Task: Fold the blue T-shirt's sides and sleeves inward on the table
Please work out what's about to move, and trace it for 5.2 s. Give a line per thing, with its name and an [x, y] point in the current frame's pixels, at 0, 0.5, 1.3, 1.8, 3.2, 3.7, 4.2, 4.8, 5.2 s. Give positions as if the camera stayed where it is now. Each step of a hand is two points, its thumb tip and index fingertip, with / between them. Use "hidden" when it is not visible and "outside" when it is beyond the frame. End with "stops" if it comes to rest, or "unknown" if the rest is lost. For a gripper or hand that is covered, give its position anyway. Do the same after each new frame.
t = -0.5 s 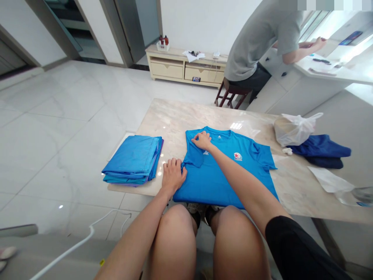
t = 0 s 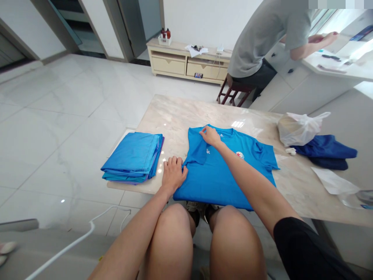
blue T-shirt with chest logo: [224, 168] [225, 169] [226, 168] [223, 168] [219, 168] [213, 167] [216, 167] [219, 167] [220, 168]
left hand: [184, 166]/[183, 165] [184, 166]/[182, 165] [184, 166]/[183, 166] [189, 166]/[184, 166] [189, 166]/[184, 158] [190, 166]/[185, 155] stops
right hand: [199, 133]/[202, 133] [208, 137]/[210, 138] [204, 124]/[203, 125] [213, 140]/[215, 140] [278, 163]/[271, 155] [271, 153]/[274, 156] unknown

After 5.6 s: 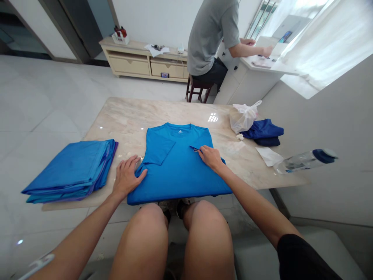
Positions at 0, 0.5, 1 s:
right hand: [199, 151]/[201, 153] [193, 149]/[196, 148] [194, 146]/[192, 139]

